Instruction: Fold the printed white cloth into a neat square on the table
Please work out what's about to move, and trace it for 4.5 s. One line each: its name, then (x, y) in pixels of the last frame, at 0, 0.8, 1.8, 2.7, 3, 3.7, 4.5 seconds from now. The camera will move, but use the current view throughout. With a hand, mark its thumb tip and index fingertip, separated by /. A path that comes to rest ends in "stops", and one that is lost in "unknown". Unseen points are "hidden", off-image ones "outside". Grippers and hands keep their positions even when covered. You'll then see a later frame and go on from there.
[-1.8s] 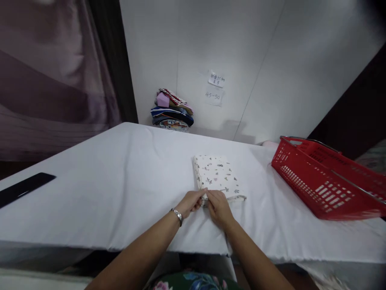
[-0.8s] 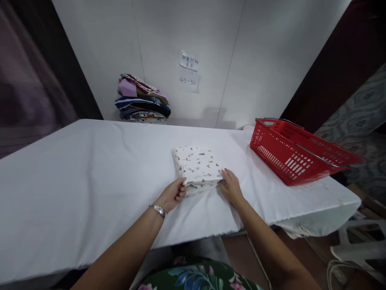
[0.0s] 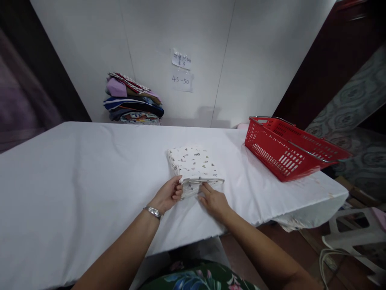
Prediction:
white printed cloth: (195, 167) (195, 169) (196, 171) (195, 169) (195, 168) (188, 172) (180, 173)
left hand: (183, 177)/(179, 183) (183, 186)/(177, 195) (187, 189)/(182, 199) (186, 190)/(183, 203) (169, 167)/(170, 172) (160, 158)/(157, 159) (148, 186)/(155, 174)
right hand: (201, 198)/(199, 186) (225, 183)/(224, 174) (227, 180)/(222, 174) (190, 198)/(185, 188) (189, 201)/(183, 188) (198, 204)/(186, 194) (188, 202)/(184, 192)

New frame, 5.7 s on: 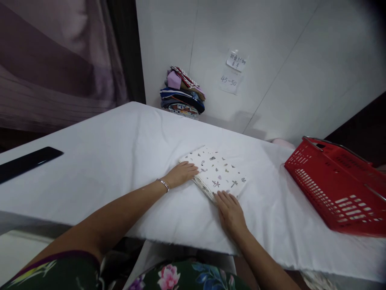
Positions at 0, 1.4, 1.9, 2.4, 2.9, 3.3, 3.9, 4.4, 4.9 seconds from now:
white printed cloth: (213, 172) (214, 170) (210, 172) (212, 176) (212, 176) (214, 176) (223, 168) stops
left hand: (194, 175)/(200, 173) (212, 181)/(214, 175) (214, 185)/(219, 178) (201, 168)/(199, 159) (201, 168)/(199, 159) (192, 157)/(188, 157) (199, 168)/(194, 166) (200, 172)/(197, 167) (198, 172)/(198, 166)
right hand: (224, 205)/(215, 194) (218, 196)/(215, 183) (225, 178)/(227, 169) (218, 169)/(222, 160) (206, 158)/(207, 152) (238, 175)/(239, 174) (241, 161)/(247, 154) (257, 184)/(253, 186) (252, 188)/(253, 180)

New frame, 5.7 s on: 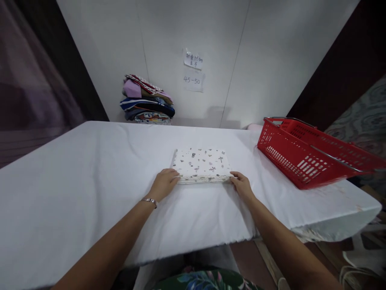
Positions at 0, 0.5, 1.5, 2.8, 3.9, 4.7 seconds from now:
left hand: (179, 177)/(181, 176) (180, 176)/(182, 177) (187, 174)/(190, 174) (191, 182)/(193, 178) (183, 182)/(188, 178) (183, 181)/(183, 174)
right hand: (231, 177)/(230, 173) (232, 177)/(229, 174) (225, 176)/(221, 174) (222, 180)/(217, 177) (229, 179)/(223, 174) (229, 181)/(221, 172)

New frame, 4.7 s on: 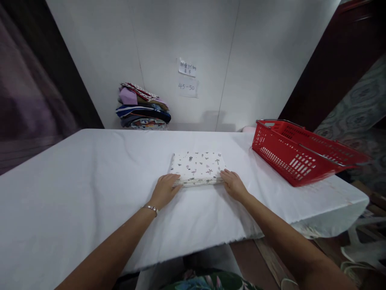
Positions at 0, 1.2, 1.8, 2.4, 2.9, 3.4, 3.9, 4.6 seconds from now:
white printed cloth: (197, 168) (201, 180) (203, 179) (201, 181) (201, 179) (198, 181) (199, 182) (183, 163)
left hand: (181, 185)/(181, 178) (186, 192)/(177, 183) (168, 177)/(165, 169) (167, 171)/(172, 166) (189, 173)/(187, 166) (190, 176)/(187, 167) (180, 172)/(170, 166) (164, 150)/(160, 146)
right hand: (226, 182)/(218, 174) (224, 171)/(222, 165) (183, 187)/(182, 177) unknown

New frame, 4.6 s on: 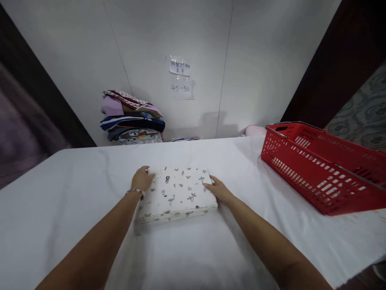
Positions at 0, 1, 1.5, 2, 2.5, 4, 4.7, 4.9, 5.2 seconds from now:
left hand: (153, 176)/(150, 169) (209, 209)/(212, 195) (205, 204)/(207, 192) (207, 207)/(211, 196) (206, 210)/(209, 192) (207, 204)/(205, 190) (212, 217)/(216, 201) (204, 215)/(207, 204) (143, 213)/(143, 207)
right hand: (205, 185)/(207, 178) (213, 206)/(212, 189) (213, 204)/(212, 188) (213, 205)/(212, 189) (214, 201)/(212, 190) (214, 205)/(213, 185) (211, 199)/(215, 188) (211, 203)/(214, 189) (210, 204)/(215, 190)

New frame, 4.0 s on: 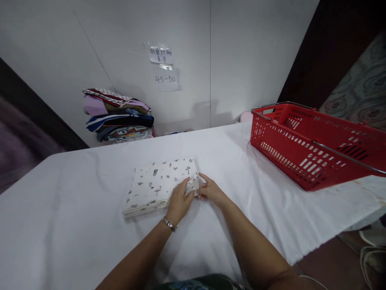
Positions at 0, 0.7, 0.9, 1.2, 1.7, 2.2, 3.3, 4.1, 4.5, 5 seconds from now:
white printed cloth: (162, 184) (164, 184) (165, 186) (168, 185) (167, 187) (167, 187) (175, 189) (173, 191) stops
left hand: (192, 191)/(190, 178) (197, 202)/(200, 188) (188, 201)/(191, 192) (130, 204)/(131, 199) (132, 203)/(126, 212) (132, 206)/(128, 211) (165, 200)/(157, 190) (164, 188)/(154, 180) (159, 184)/(150, 177) (159, 184)/(149, 178)
right hand: (198, 192)/(199, 173) (195, 187)/(202, 176) (195, 190)/(201, 177) (195, 191)/(202, 178) (195, 193)/(201, 178) (194, 194)/(200, 178) (211, 190)/(208, 174) (179, 175)/(184, 163) (179, 175)/(184, 163) (164, 182)/(168, 170)

